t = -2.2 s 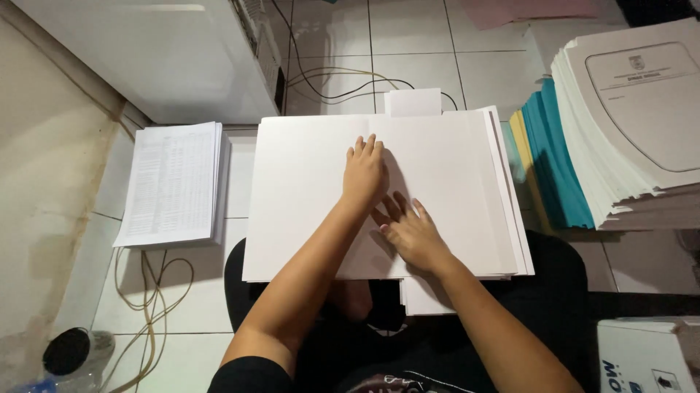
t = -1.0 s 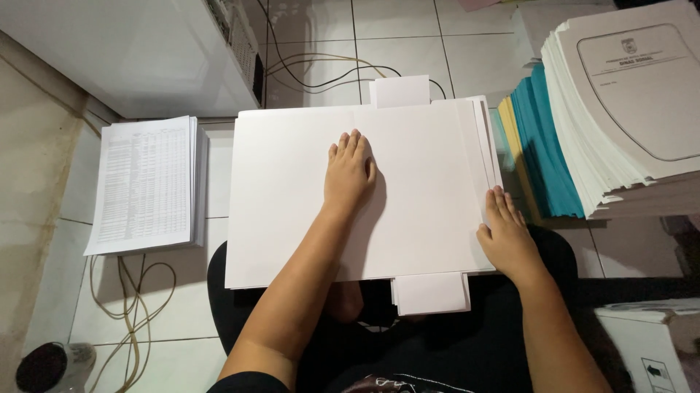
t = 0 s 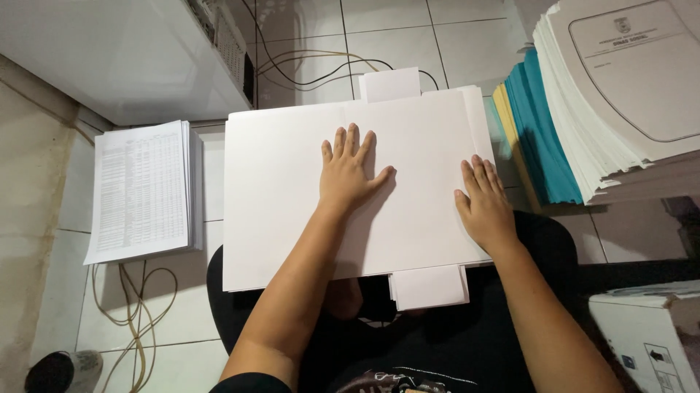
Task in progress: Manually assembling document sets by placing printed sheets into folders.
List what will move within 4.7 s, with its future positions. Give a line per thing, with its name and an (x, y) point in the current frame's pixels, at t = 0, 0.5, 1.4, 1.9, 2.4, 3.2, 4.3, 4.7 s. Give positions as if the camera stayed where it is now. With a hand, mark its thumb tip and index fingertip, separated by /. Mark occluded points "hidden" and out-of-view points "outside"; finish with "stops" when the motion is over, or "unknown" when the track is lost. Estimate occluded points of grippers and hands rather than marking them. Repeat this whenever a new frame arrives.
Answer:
left hand: (393, 168)/(371, 134) (400, 181)/(378, 136) (397, 177)/(375, 136) (398, 175)/(370, 134) (399, 178)/(371, 135) (381, 198)/(369, 168) (369, 130)/(353, 108) (369, 130)/(353, 108)
right hand: (458, 193)/(464, 164) (451, 164)/(457, 137) (447, 134)/(449, 109) (460, 178)/(465, 150) (457, 157)/(464, 131) (446, 157)/(464, 133) (426, 167)/(451, 141) (436, 188)/(457, 160)

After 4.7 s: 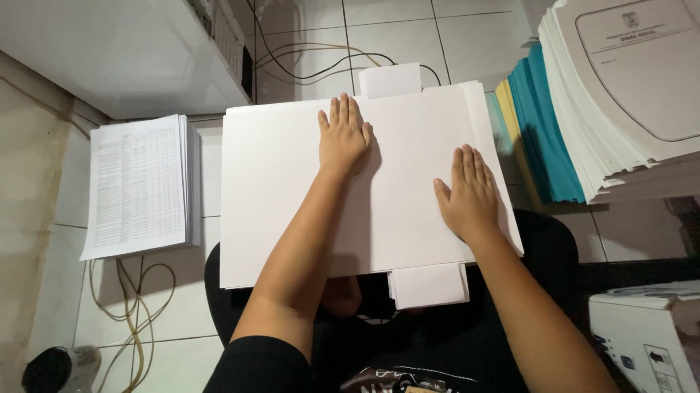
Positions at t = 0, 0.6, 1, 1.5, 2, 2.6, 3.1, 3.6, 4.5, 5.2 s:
pale pink printed folder: (364, 182) (360, 182) (358, 184) (354, 184) (360, 185) (368, 188) (375, 185) (364, 185) (352, 191) (362, 185)
left hand: (368, 125)/(352, 102) (373, 126)/(353, 102) (371, 126)/(352, 102) (373, 129)/(353, 104) (370, 125)/(355, 102) (378, 251)/(366, 218) (370, 122)/(353, 101) (367, 188)/(355, 159) (345, 200)/(334, 172) (363, 139)/(343, 117)
right hand: (435, 184)/(457, 156) (453, 198)/(469, 169) (467, 229)/(480, 197) (440, 123)/(452, 99) (438, 163)/(461, 139) (441, 168)/(465, 145) (444, 169)/(468, 146) (441, 171)/(466, 146) (362, 126)/(368, 99) (445, 169)/(458, 143)

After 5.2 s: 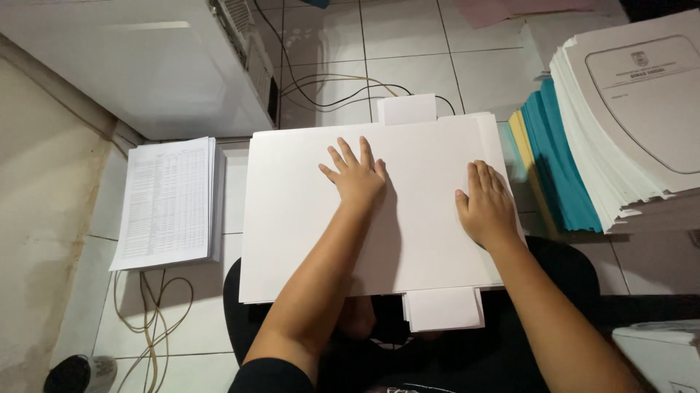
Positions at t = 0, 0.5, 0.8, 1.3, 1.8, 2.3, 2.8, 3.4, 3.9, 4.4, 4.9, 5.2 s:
pale pink printed folder: (377, 205) (378, 205) (377, 203) (307, 210) stops
pale pink printed folder: (647, 107) (647, 107) (647, 107) (678, 106) (664, 107) (453, 174) (441, 180) (439, 202) (436, 202) stops
left hand: (379, 163)/(360, 142) (387, 157)/(374, 135) (411, 188)/(393, 162) (409, 188)/(391, 161) (408, 187)/(390, 160) (406, 190)/(408, 173) (385, 192)/(380, 168) (370, 205)/(366, 187) (379, 224)/(370, 190) stops
right hand: (457, 194)/(471, 168) (458, 193)/(473, 167) (461, 194)/(472, 171) (604, 153)/(628, 136) (636, 150)/(634, 142) (438, 222)/(444, 217) (497, 204)/(500, 180) (484, 211)/(498, 191) (479, 213)/(497, 193) (478, 215)/(501, 192) (472, 222)/(501, 187) (491, 206)/(484, 181)

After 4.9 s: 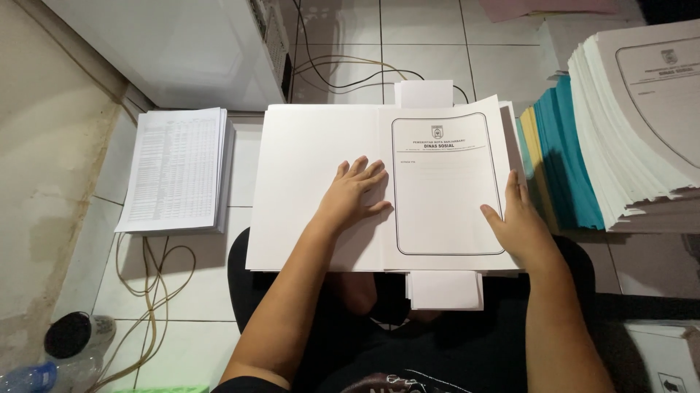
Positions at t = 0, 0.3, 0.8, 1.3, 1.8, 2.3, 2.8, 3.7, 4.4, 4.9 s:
pale pink printed folder: (446, 186) (445, 183) (446, 166) (386, 187) (391, 189) (388, 186) stops
left hand: (389, 205)/(386, 173) (388, 205)/(386, 173) (381, 197)/(387, 172) (221, 167)/(260, 128) (383, 155)/(386, 133) (371, 151)/(372, 139) (373, 150)/(370, 138) (369, 149)/(367, 137) (395, 158)/(382, 136) (399, 156)/(387, 132)
right hand: (483, 206)/(514, 175) (504, 190)/(498, 168) (435, 188)/(428, 161) (389, 213)/(382, 202) (391, 215)/(384, 206) (389, 186)/(382, 161) (387, 170)/(380, 145) (378, 154)/(377, 129) (464, 221)/(494, 197) (488, 181)/(497, 156)

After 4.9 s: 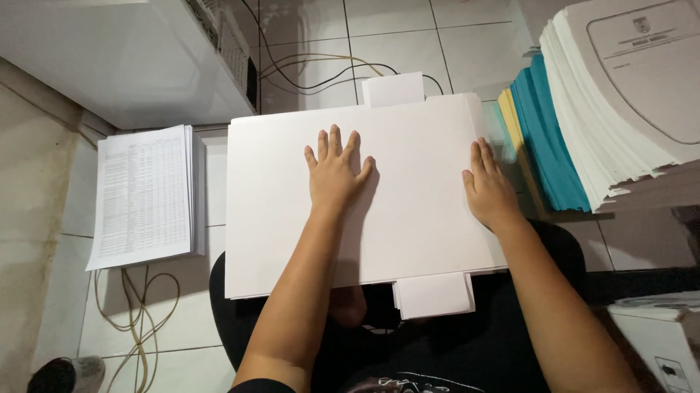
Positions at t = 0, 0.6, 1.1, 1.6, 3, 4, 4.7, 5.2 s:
left hand: (370, 159)/(356, 135) (370, 159)/(355, 134) (370, 156)/(353, 132) (371, 159)/(353, 134) (366, 124)/(351, 104) (425, 191)/(411, 159) stops
right hand: (465, 174)/(472, 147) (457, 136)/(458, 111) (469, 192)/(467, 164) (458, 142)/(459, 117) (428, 176)/(440, 150) (641, 106)/(667, 99) (599, 88)/(621, 89) (582, 74)/(605, 75)

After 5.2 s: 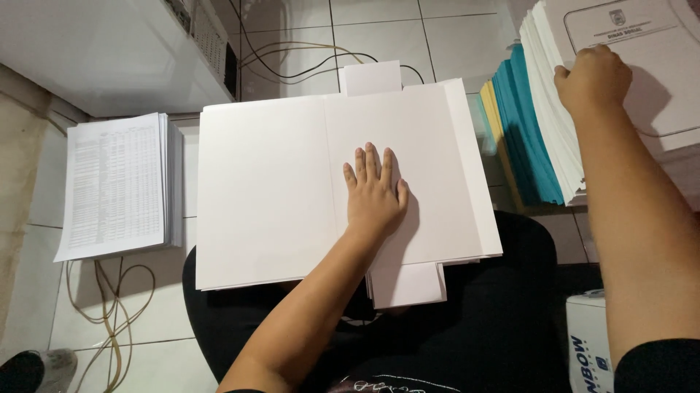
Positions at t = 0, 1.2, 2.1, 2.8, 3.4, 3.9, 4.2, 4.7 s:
pale pink printed folder: (640, 68) (640, 68) (642, 68) (660, 43) (409, 168) stops
left hand: (402, 183)/(387, 150) (402, 182)/(388, 148) (404, 181)/(390, 148) (409, 188)/(407, 169) (351, 214)/(341, 190) (325, 201)/(321, 180) (344, 225)/(333, 185) (346, 235)/(336, 183)
right hand: (560, 66)/(583, 68) (576, 78)/(586, 77) (615, 168)/(636, 131) (624, 118)/(627, 91) (442, 216)/(454, 194) (464, 216)/(477, 184) stops

